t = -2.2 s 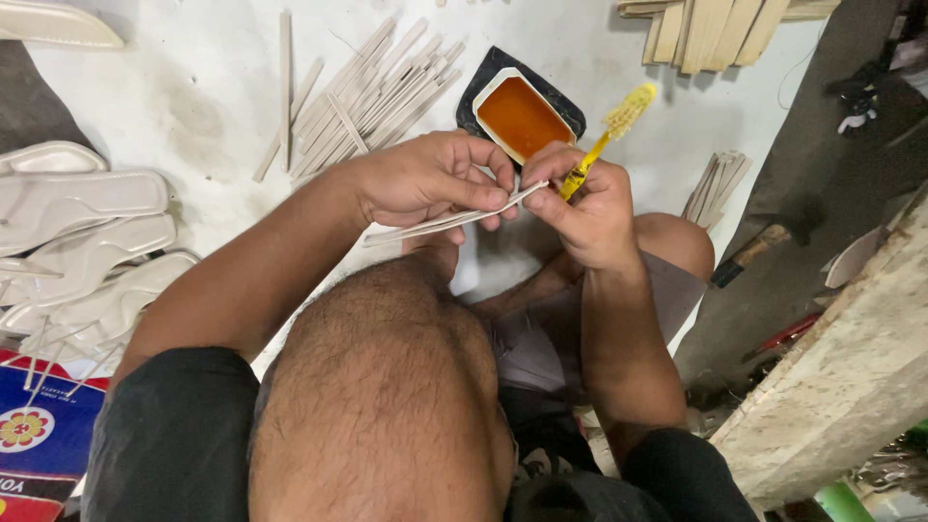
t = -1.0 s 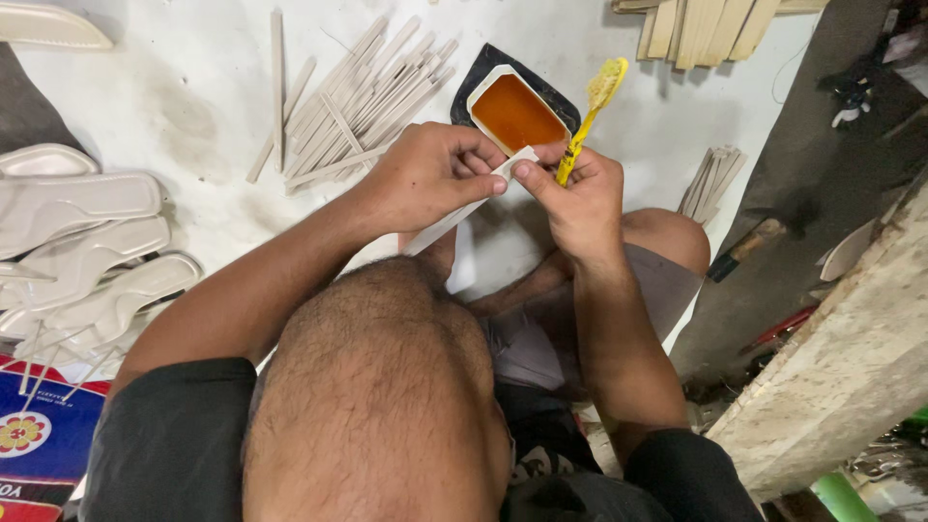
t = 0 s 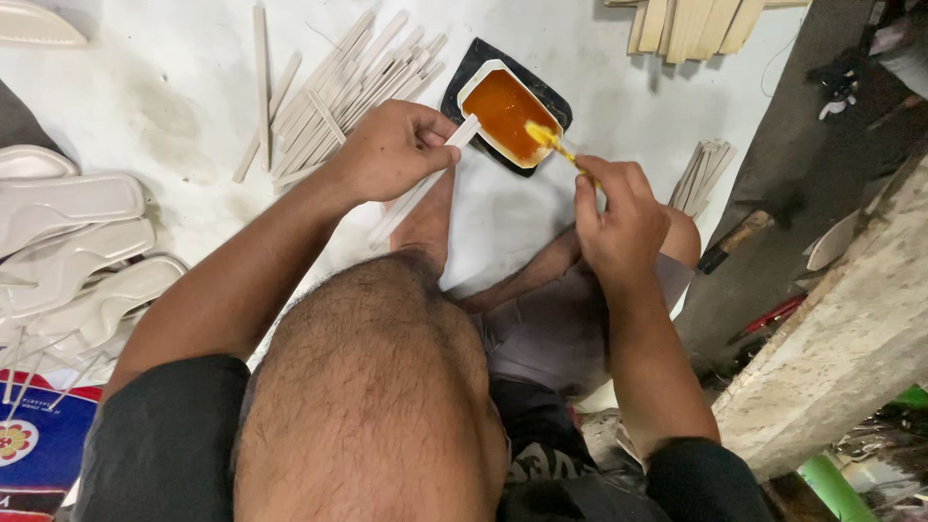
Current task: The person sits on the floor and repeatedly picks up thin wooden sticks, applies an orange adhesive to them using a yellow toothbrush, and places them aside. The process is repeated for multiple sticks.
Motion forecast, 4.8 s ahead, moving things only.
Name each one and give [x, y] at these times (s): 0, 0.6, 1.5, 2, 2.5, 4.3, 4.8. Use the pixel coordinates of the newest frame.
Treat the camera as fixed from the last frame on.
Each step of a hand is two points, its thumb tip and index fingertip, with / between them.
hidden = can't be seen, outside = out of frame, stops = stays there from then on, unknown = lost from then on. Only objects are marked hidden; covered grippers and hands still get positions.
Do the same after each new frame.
yellow toothbrush: [564, 151] [540, 171] [510, 163] [541, 137] [563, 143] [562, 142] [576, 120]
pair of thin pale sticks: [426, 178] [443, 194] [444, 90] [487, 159] [470, 162] [447, 158] hidden
left hand: [455, 155]/[454, 143] [479, 172]/[482, 160] [437, 58]/[434, 39] [494, 172]/[504, 151] [495, 173]/[495, 159] [479, 139]/[484, 122] unknown
right hand: [579, 186]/[578, 168] [556, 189]/[555, 170] [484, 197]/[477, 187] [519, 176]/[522, 180] [518, 164]/[521, 154] [571, 161]/[574, 139] [580, 143]/[587, 121]

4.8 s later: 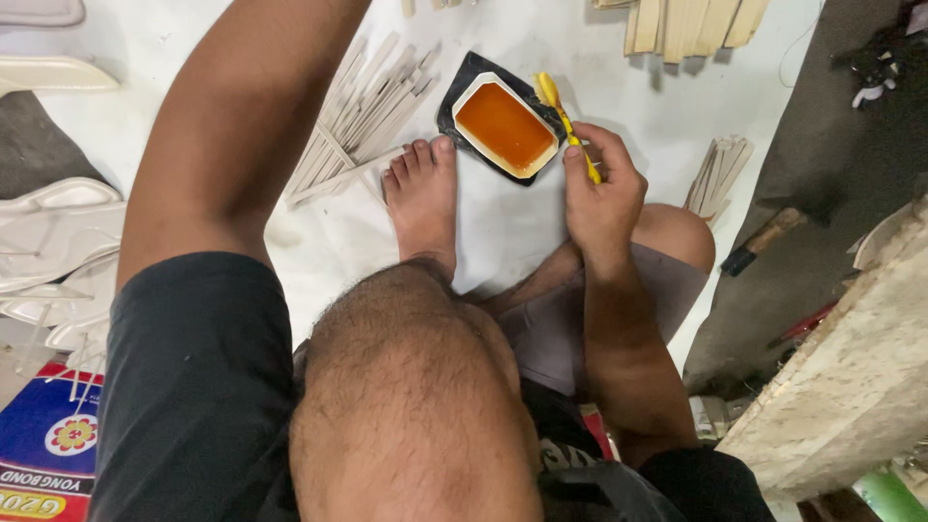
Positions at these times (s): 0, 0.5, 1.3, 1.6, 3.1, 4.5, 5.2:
yellow toothbrush: [567, 126] [571, 127] [563, 132] [518, 126] [581, 116] [528, 184] [519, 174]
pair of thin pale sticks: hidden hidden [354, 70] [334, 50] [461, 168] [427, 214] [440, 192]
right hand: [571, 148]/[579, 127] [573, 147]/[578, 125] [566, 151]/[572, 130] [500, 155]/[514, 125] [517, 158]/[522, 149] [544, 198]/[545, 184] [518, 194]/[520, 178]

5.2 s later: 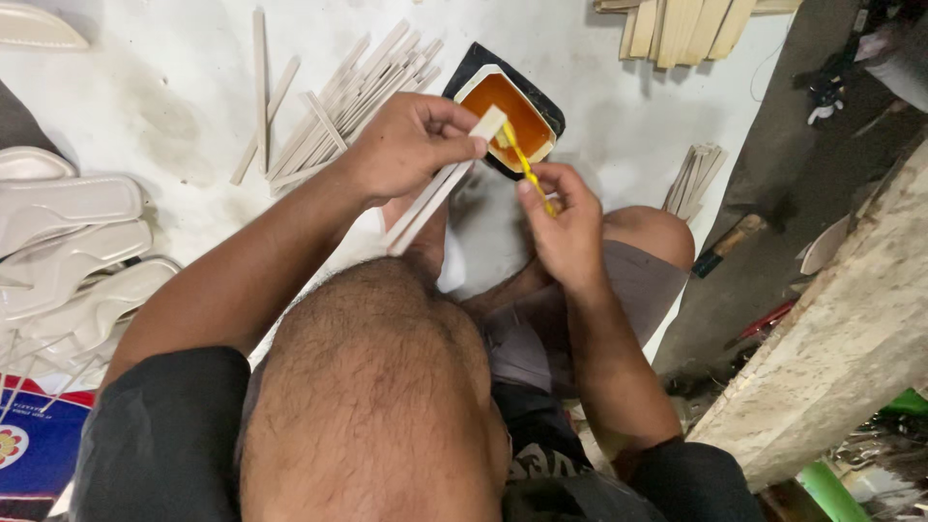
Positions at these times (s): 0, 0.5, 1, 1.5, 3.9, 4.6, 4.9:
yellow toothbrush: [525, 165] [513, 158] [521, 150] [539, 151] [565, 125] [549, 125] [546, 130]
pair of thin pale sticks: [447, 180] [446, 96] [476, 176] [412, 168] hidden hidden hidden
pair of thin pale sticks: [262, 104] [262, 104] [262, 104] [262, 104] [262, 104] [303, 76] [333, 44]
left hand: [479, 143]/[479, 135] [449, 71]/[442, 86] [479, 191]/[488, 173] [449, 147]/[447, 129] unknown
right hand: [524, 185]/[524, 170] [486, 188]/[479, 190] [508, 187]/[514, 190] [556, 170]/[554, 150] [568, 144]/[574, 124] [555, 147]/[561, 125] [516, 156]/[528, 127]

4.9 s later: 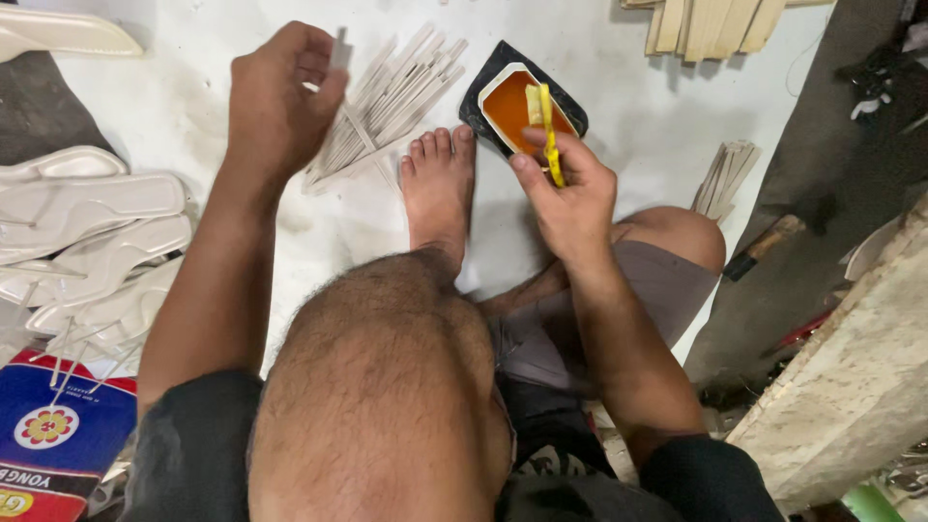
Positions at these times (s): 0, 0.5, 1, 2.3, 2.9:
yellow toothbrush: [550, 133] [583, 107] [558, 130] [549, 161] [551, 145]
pair of thin pale sticks: [338, 55] [463, 191] [437, 177] [458, 190] [478, 94]
left hand: [344, 80]/[333, 61] [485, 177]/[484, 162] [466, 158]/[472, 143] [486, 161]/[496, 147] [484, 141]/[472, 152]
right hand: [519, 159]/[531, 131] [518, 152]/[522, 137] [568, 150]/[571, 129] [551, 189]/[553, 172] [517, 179]/[515, 182]

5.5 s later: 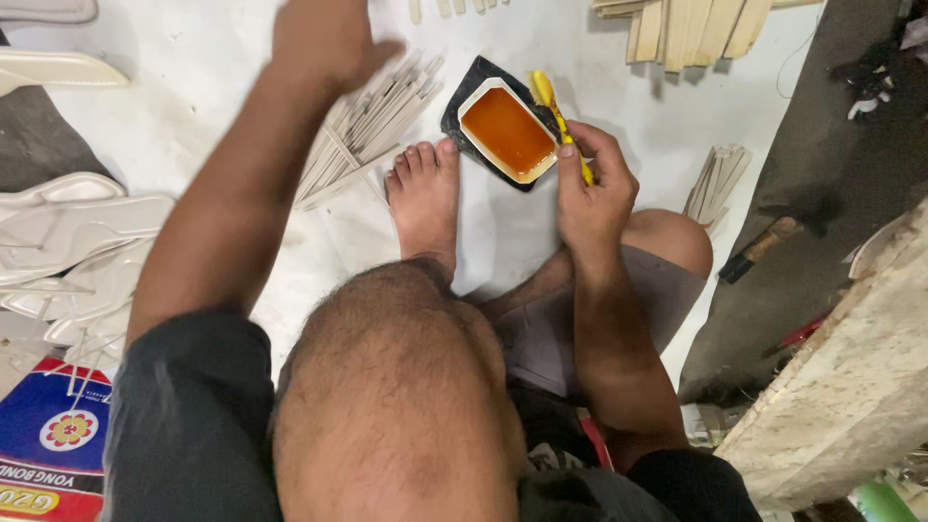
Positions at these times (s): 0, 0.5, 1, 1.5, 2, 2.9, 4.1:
yellow toothbrush: [563, 128] [565, 124] [526, 115] [542, 104] [556, 109] [540, 157] [539, 181]
pair of thin pale sticks: hidden [351, 61] [428, 207] [446, 212] [437, 200] [415, 188] [454, 178]
left hand: [388, 59]/[357, 2] [368, 61]/[352, 40] [459, 152]/[453, 118] [473, 182]/[472, 158] [471, 177]/[480, 166] [451, 165]/[451, 152] [473, 137]/[478, 125]
right hand: [568, 145]/[574, 124] [560, 143]/[570, 121] [473, 163]/[475, 155] [491, 148]/[497, 148] [493, 160]/[499, 153] [558, 176]/[552, 156] [506, 199]/[509, 176]

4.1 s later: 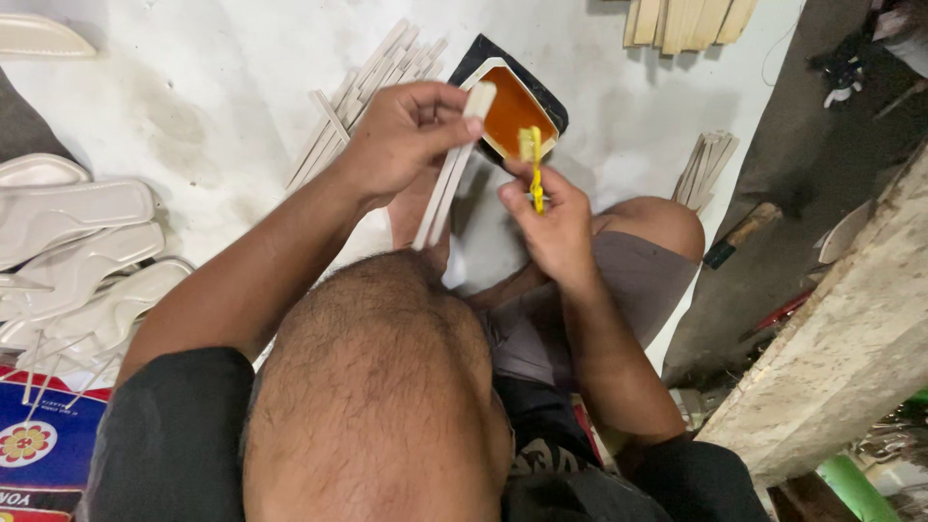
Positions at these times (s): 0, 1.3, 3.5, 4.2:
yellow toothbrush: [536, 170] [538, 150] [544, 131] [538, 129]
pair of thin pale sticks: [454, 165] [405, 168] hidden hidden
left hand: [474, 123]/[477, 111] [438, 137]/[440, 134] [374, 24]/outside [345, 66]/[346, 41]
right hand: [504, 187]/[506, 165] [552, 165]/[553, 147] [547, 148]/[552, 126] [545, 149]/[550, 127]

